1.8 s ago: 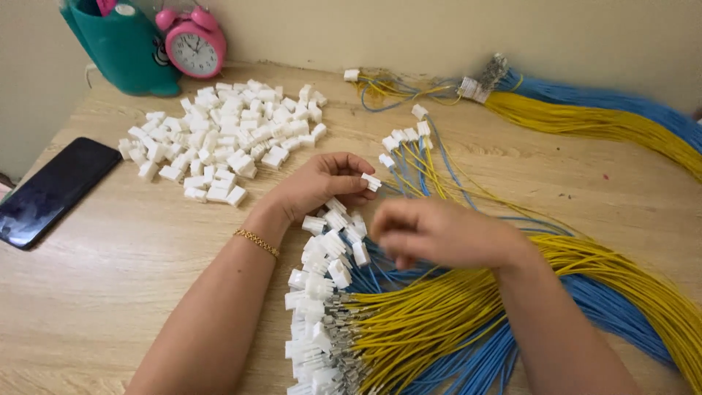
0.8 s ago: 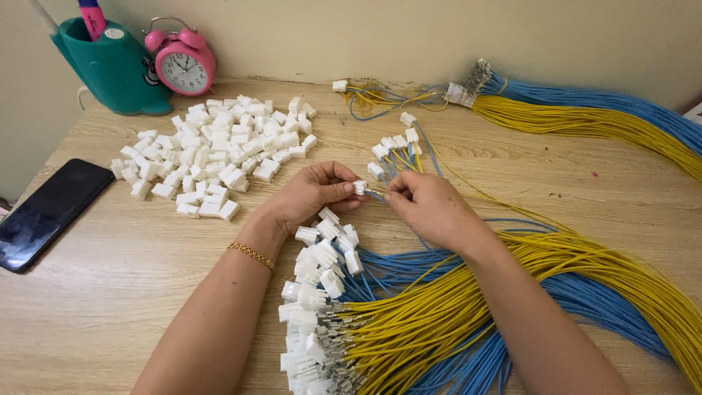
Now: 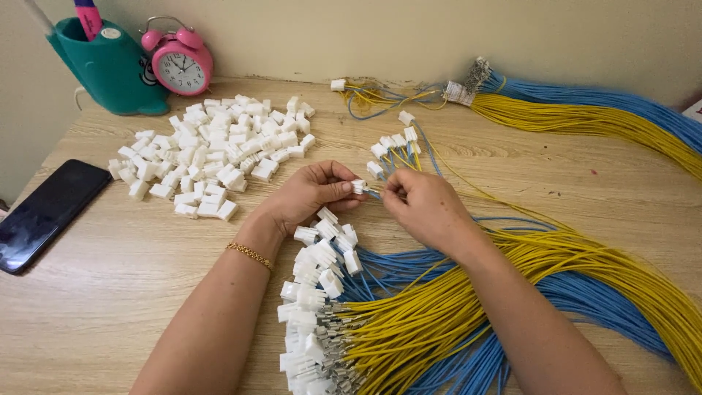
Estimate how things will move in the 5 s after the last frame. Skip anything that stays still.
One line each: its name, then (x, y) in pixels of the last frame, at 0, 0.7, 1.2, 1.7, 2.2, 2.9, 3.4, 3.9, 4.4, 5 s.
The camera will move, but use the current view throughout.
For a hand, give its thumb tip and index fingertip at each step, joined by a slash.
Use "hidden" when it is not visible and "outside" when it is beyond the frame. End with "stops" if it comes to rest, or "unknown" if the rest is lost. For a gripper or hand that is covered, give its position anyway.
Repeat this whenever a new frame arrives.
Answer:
white connector with blue wire: (359, 187) (359, 187) (364, 191) (363, 187) (378, 170) stops
yellow wire with metal terminal: hidden hidden hidden hidden hidden hidden hidden (369, 278) (372, 189) (384, 182)
left hand: (351, 188)/(350, 182) (352, 190)/(352, 183) (360, 193)/(360, 184) (361, 185)/(364, 172) (361, 194)/(369, 178) (358, 186)/(364, 182) (360, 189)/(364, 181) (359, 190)/(363, 183) (355, 191)/(361, 180) (357, 187)/(359, 186)
right hand: (384, 194)/(387, 195) (382, 194)/(387, 199) (375, 193)/(376, 194) (374, 225)/(373, 224) (382, 265)/(392, 261) (388, 207)/(388, 218) (390, 277)/(390, 274) (378, 278)/(380, 284) (381, 198)/(381, 203) (378, 193)/(380, 185)

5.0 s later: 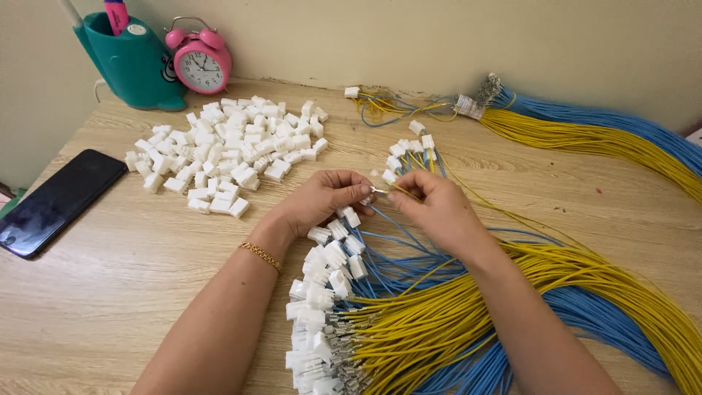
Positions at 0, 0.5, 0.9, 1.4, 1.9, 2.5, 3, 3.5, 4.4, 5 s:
white connector with blue wire: (367, 195) (369, 193) (369, 194) (372, 194) (378, 195) (392, 189) stops
yellow wire with metal terminal: (397, 188) (395, 187) (391, 187) (388, 189) (386, 188) (382, 212) (383, 218) (391, 208) (372, 197) (376, 199)
left hand: (369, 191)/(371, 190) (363, 196)/(371, 189) (363, 195)/(371, 187) (367, 196)/(372, 185) (372, 197)/(377, 185) (366, 191)/(376, 176) (365, 188)/(374, 175) (357, 190)/(365, 196) (352, 198)/(360, 183) (351, 201)/(357, 189)
right hand: (390, 197)/(392, 190) (396, 202)/(396, 203) (390, 200)/(394, 203) (385, 200)/(390, 202) (388, 201)/(386, 198) (389, 222)/(379, 221) (380, 246)/(384, 242) (384, 227)/(386, 230) (378, 203)/(375, 200) (387, 203)/(382, 210)

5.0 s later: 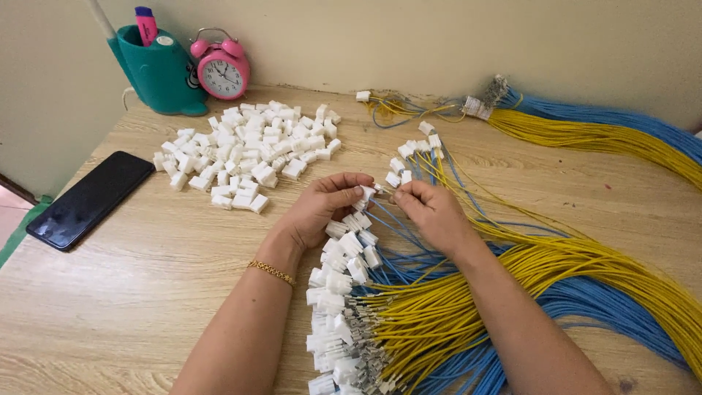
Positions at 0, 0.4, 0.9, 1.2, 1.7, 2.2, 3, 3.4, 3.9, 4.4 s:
white connector with blue wire: (365, 194) (366, 192) (366, 191) (367, 192) (367, 192) (371, 194) (371, 196) (370, 196) (376, 188) (388, 184)
left hand: (366, 194)/(371, 183) (363, 193)/(366, 183) (366, 194)/(367, 184) (370, 196)/(368, 184) (369, 198)/(367, 186) (372, 200)/(368, 187) (373, 200)/(368, 188) (370, 200)/(366, 189) (372, 196)/(371, 177) (358, 211)/(371, 179)
right hand: (400, 197)/(395, 204) (395, 200)/(394, 197) (392, 202)/(394, 201) (395, 201)/(398, 204) (395, 201)/(396, 206) (389, 202)/(390, 207) (384, 202)/(384, 204) (389, 203)/(386, 209) (395, 189)/(393, 193) (397, 191)/(397, 184)

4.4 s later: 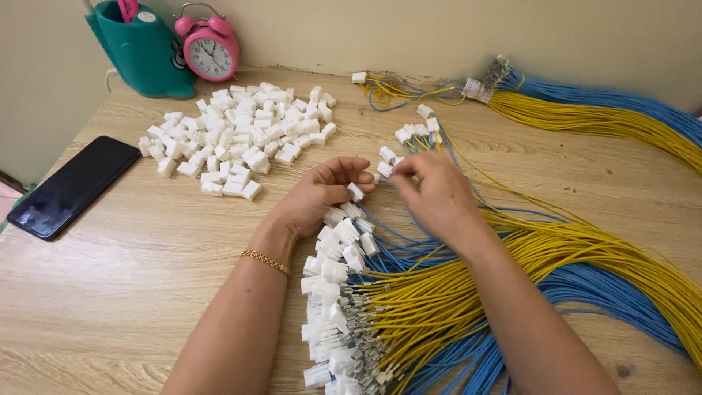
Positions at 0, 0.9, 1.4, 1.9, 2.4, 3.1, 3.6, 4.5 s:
white connector with blue wire: (355, 192) (365, 185) (363, 187) (367, 185) (366, 184) (367, 183) (366, 182) (372, 188)
yellow wire with metal terminal: hidden (413, 264) (417, 222) (388, 185) (386, 190) (388, 191) (387, 190) (382, 194)
left hand: (354, 197)/(367, 164) (364, 185)/(368, 170) (364, 186)/(369, 173) (368, 185)/(368, 175) (364, 180)/(365, 172) (362, 180)/(362, 174) (361, 180)/(363, 174) (369, 184)/(366, 179)
right hand: (394, 176)/(394, 169) (424, 261)/(424, 258) (429, 230)/(416, 227) (396, 192)/(393, 190) (397, 197)/(394, 199) (396, 195)/(399, 194) (392, 193)/(397, 196) (385, 194)/(387, 197)

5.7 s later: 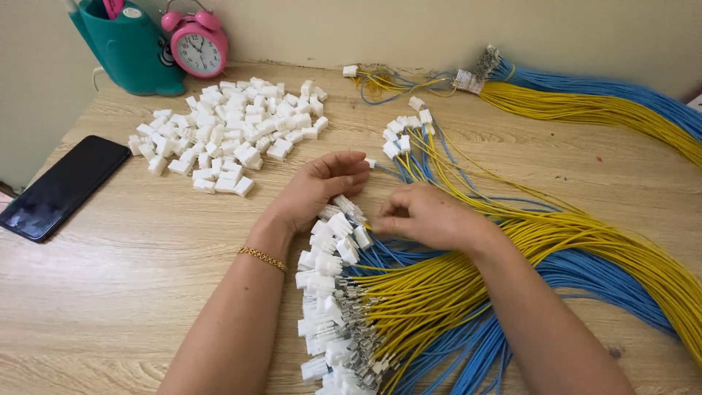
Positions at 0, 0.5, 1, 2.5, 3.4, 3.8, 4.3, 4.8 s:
white connector with blue wire: hidden hidden hidden (358, 196) (359, 181) (360, 182) (363, 184) (369, 187)
yellow wire with metal terminal: (370, 228) (382, 189) (378, 184) (394, 178) (380, 190) stops
left hand: (355, 183)/(363, 156) (358, 168)/(369, 163) (366, 179)/(366, 176) (354, 201)/(364, 189) (356, 184)/(358, 161) (356, 188)/(358, 164) (363, 190)/(362, 166) (369, 194)/(368, 170)
right hand: (375, 227)/(382, 226) (392, 201)/(385, 200) (383, 193)/(386, 194) (389, 187)/(387, 192) (385, 195)/(387, 194) (387, 192)/(388, 194) (388, 187)/(383, 189) (385, 191)/(382, 194)

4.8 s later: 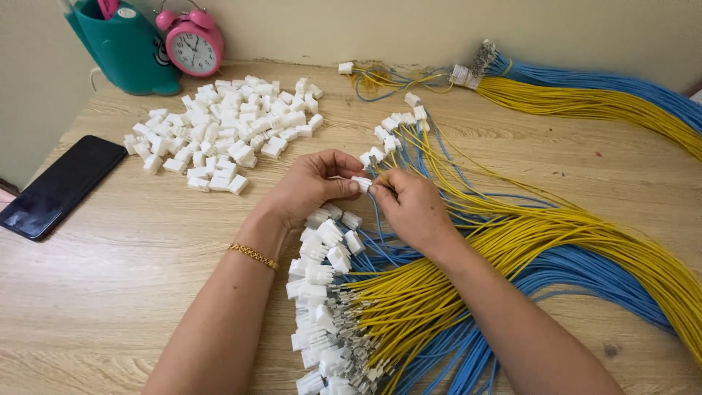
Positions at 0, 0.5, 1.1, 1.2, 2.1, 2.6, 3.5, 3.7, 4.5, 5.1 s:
white connector with blue wire: hidden hidden (367, 187) (367, 187) (351, 183) (349, 181) (353, 177) (352, 177) (354, 178) (363, 181)
yellow wire with metal terminal: hidden hidden (369, 211) (375, 204) (385, 172) (377, 182) stops
left hand: (362, 191)/(361, 167) (358, 185)/(357, 162) (356, 188)/(355, 179) (349, 189)/(356, 182) (347, 187)/(358, 177) (347, 185)/(357, 170) (348, 178)/(353, 168) (346, 181)/(351, 168) (350, 184)/(350, 166) (359, 185)/(359, 163)
right hand: (377, 188)/(375, 191) (372, 213)/(367, 214) (376, 233)/(385, 232) (376, 225)/(387, 224) (392, 178)/(387, 185) (386, 187)/(384, 187) (387, 186)/(382, 194) (384, 187)/(381, 192) (384, 187)/(383, 193) (380, 187)/(374, 191)

